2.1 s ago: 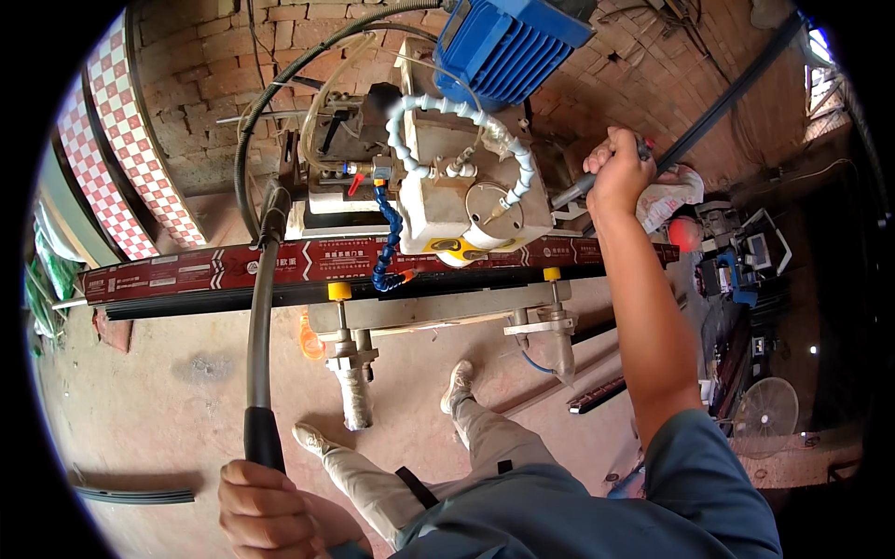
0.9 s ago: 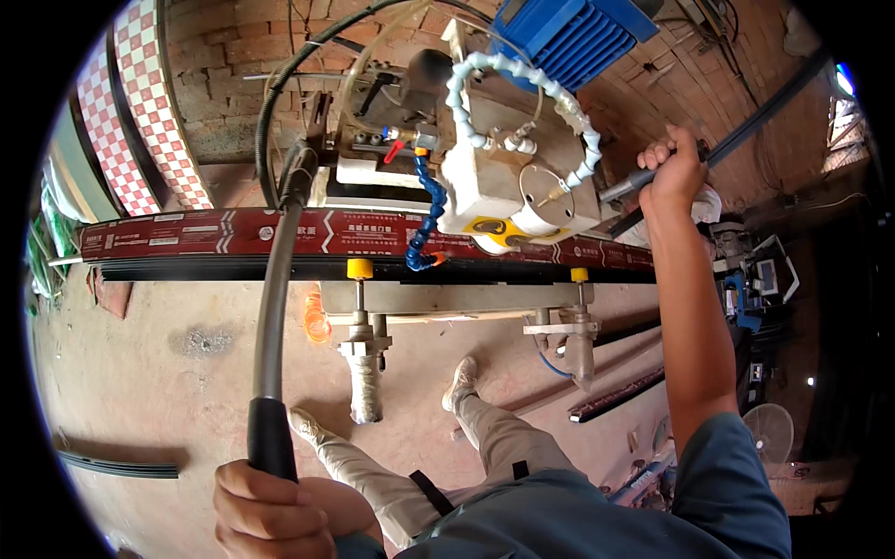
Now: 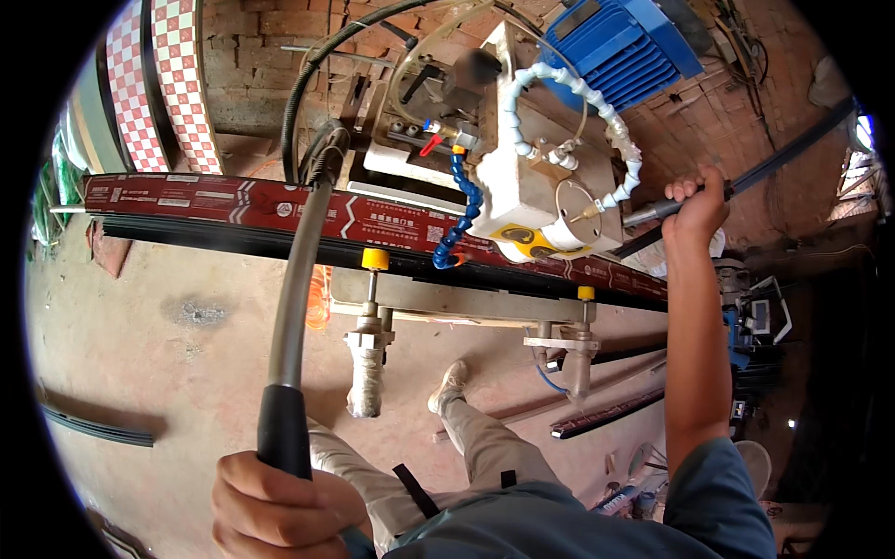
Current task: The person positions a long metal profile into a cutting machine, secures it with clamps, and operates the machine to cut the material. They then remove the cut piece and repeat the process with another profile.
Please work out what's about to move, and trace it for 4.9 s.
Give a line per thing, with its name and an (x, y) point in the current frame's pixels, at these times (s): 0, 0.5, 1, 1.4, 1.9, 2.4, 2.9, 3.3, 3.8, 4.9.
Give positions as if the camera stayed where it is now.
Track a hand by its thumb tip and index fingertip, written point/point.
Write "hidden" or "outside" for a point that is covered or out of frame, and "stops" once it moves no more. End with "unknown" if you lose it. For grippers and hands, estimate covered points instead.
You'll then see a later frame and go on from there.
long steel lever with black grip and red button: (289, 328) (287, 332) (285, 327) (278, 332) (299, 339) (301, 340) (308, 338) (308, 340) (295, 288) hidden
router head with blue motor and side handle: (552, 151) (558, 155) (555, 155) (554, 156) (548, 155) (549, 159) (550, 160) (545, 157) (556, 159) (606, 136)
left hand: outside outside outside/(323, 552) outside outside/(334, 541) (357, 548)/(330, 535) (353, 537)/(331, 534) (357, 552)/(332, 535) (363, 557)/outside unknown
right hand: (700, 161)/(701, 181) (698, 161)/(697, 179) (695, 164)/(697, 184) (696, 170)/(692, 180) (700, 168)/(701, 185) (700, 168)/(699, 183) (701, 170)/(701, 188) (697, 172)/(698, 192) (686, 168)/(685, 182) (718, 154)/(711, 174)

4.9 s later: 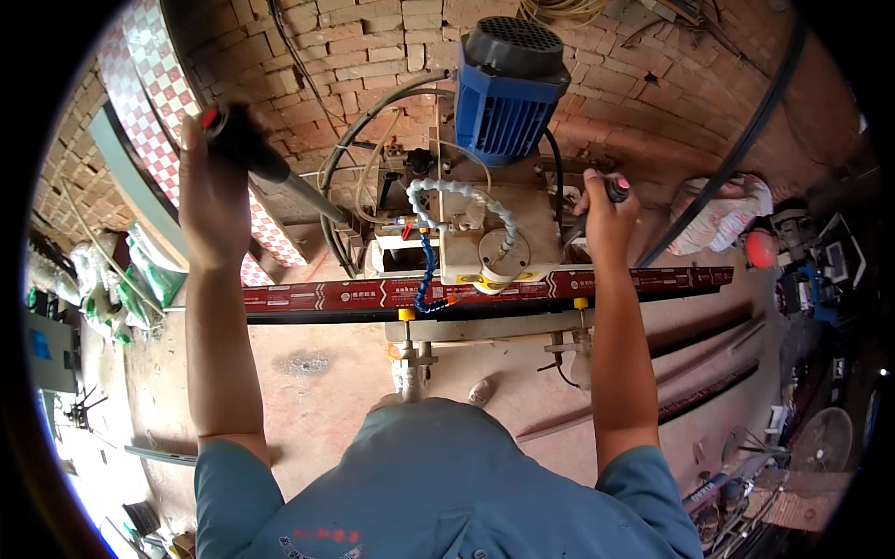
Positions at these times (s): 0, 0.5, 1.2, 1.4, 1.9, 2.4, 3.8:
long steel lever with black grip and red button: (287, 176) (288, 152) stops
router head with blue motor and side handle: (492, 207) (467, 183) stops
black adjustment knob: (420, 162) (420, 162) (419, 182) (415, 180) hidden hidden hidden
left hand: (182, 129)/(246, 101) (310, 129)/(325, 142) (407, 171)/(394, 191) (408, 170)/(399, 181) (406, 164)/(397, 178) (409, 163)/(404, 180) (457, 155)/(461, 168)
right hand: (591, 172)/(593, 192) (606, 134)/(606, 141) (435, 182)/(417, 163) (438, 182)/(416, 161) (436, 173)/(415, 149) (441, 170)/(419, 144) (504, 177)/(503, 164)

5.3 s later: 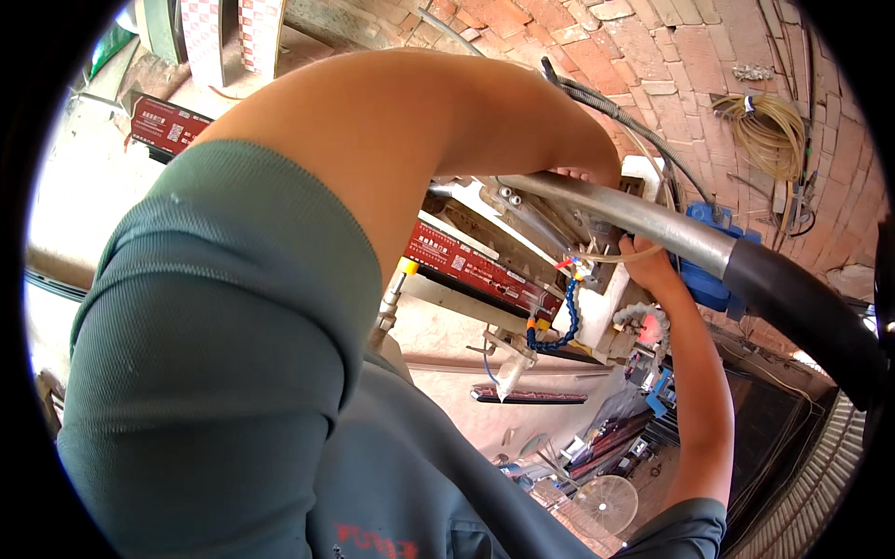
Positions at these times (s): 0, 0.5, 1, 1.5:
left hand: (600, 206)/(590, 201) (597, 228)/(588, 215) (575, 239)/(591, 205) (549, 226)/(564, 191)
right hand: (625, 240)/(632, 222) (617, 243)/(623, 230) (603, 233)/(612, 210) (597, 226)/(609, 192)

